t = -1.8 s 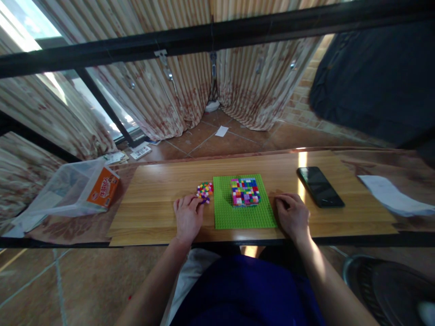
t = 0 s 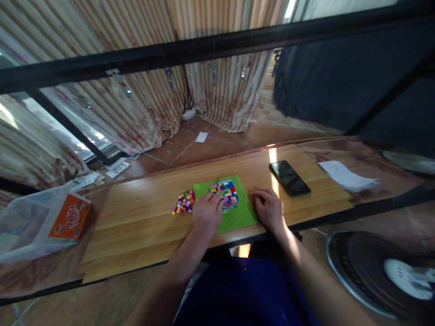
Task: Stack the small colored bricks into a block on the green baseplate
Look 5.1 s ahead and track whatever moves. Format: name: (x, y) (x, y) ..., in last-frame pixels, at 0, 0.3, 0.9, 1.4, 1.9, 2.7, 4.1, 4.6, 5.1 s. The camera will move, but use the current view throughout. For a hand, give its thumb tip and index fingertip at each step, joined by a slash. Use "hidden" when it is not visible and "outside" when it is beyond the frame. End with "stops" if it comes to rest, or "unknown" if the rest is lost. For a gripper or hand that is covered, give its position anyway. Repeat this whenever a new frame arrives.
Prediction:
left hand: (223, 200)/(224, 200) (222, 200)/(223, 198) (221, 201)/(223, 202) (220, 201)/(223, 204) (220, 202)/(224, 206) (221, 204)/(224, 203) (186, 212)/(189, 209) (209, 207)/(211, 207) (221, 202)/(222, 203)

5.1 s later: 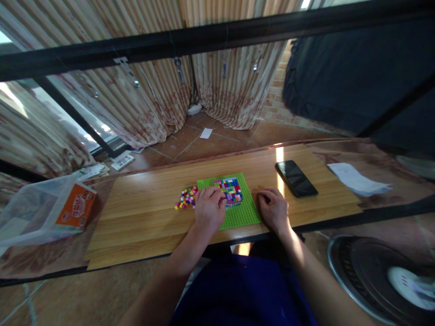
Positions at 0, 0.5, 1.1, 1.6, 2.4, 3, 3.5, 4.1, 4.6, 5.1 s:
small toy brick: hidden hidden hidden hidden hidden hidden (210, 200) (223, 196) (223, 196) hidden
left hand: (225, 199)/(226, 200) (226, 197)/(228, 200) (226, 202)/(230, 201) (223, 204)/(225, 198) (180, 213)/(181, 207) (193, 206)/(196, 204) (208, 202)/(211, 201) (221, 197)/(224, 196) (221, 197)/(224, 198) (222, 200)/(225, 199)

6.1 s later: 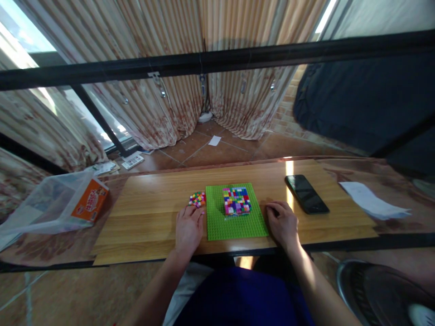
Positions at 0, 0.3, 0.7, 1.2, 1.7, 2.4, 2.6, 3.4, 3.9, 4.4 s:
left hand: (201, 214)/(204, 211) (203, 214)/(205, 215) (222, 212)/(224, 213) (231, 208)/(233, 210) (231, 208)/(234, 210) (231, 212)/(237, 209) (231, 213)/(237, 210) (191, 204)/(191, 203) (219, 210)/(222, 206) (228, 206)/(230, 208)

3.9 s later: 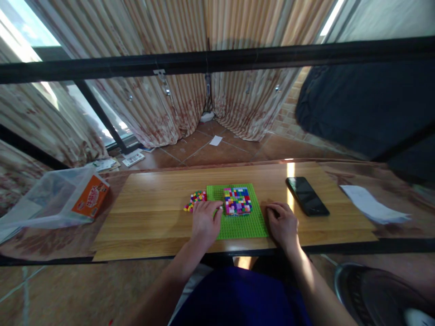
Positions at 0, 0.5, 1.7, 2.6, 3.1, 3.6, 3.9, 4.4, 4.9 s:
small blue brick: (222, 206) (229, 205) (227, 199) (226, 200) hidden hidden hidden hidden hidden
small toy brick: hidden hidden hidden hidden hidden hidden (223, 210) (231, 207) hidden
left hand: (219, 209)/(222, 206) (229, 206)/(231, 208) (227, 201)/(227, 203) (226, 201)/(225, 202) (191, 197)/(190, 199) (193, 197)/(195, 199) (220, 210)/(222, 211) (230, 208)/(232, 210) (232, 208)/(232, 211)

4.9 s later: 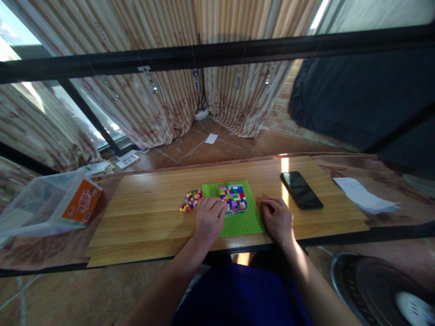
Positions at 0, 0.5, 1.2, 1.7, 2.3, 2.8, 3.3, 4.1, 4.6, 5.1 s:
left hand: (227, 206)/(228, 209) (227, 206)/(228, 210) (187, 197)/(191, 197) (187, 201)/(192, 201) (187, 204)/(189, 203) (189, 202)/(190, 202) (189, 197)/(192, 198) (224, 202)/(224, 205) stops

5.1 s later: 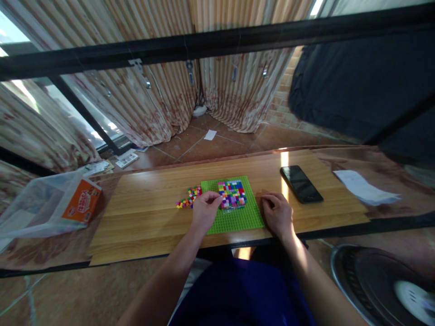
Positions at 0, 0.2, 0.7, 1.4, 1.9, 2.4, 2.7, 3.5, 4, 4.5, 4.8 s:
small purple brick: (222, 197) (222, 197) (192, 206) hidden hidden hidden hidden hidden hidden hidden hidden
small toy brick: hidden hidden hidden hidden hidden hidden hidden hidden hidden (204, 205) (223, 207)
left hand: (222, 197)/(222, 200) (222, 197)/(222, 200) (190, 210)/(194, 207) (187, 206)/(190, 204) (208, 206)/(212, 206) (220, 203)/(222, 202) (222, 203)/(224, 204) (221, 209)/(224, 207) (186, 204)/(187, 200) (202, 206)/(206, 206) (219, 209)/(224, 207)

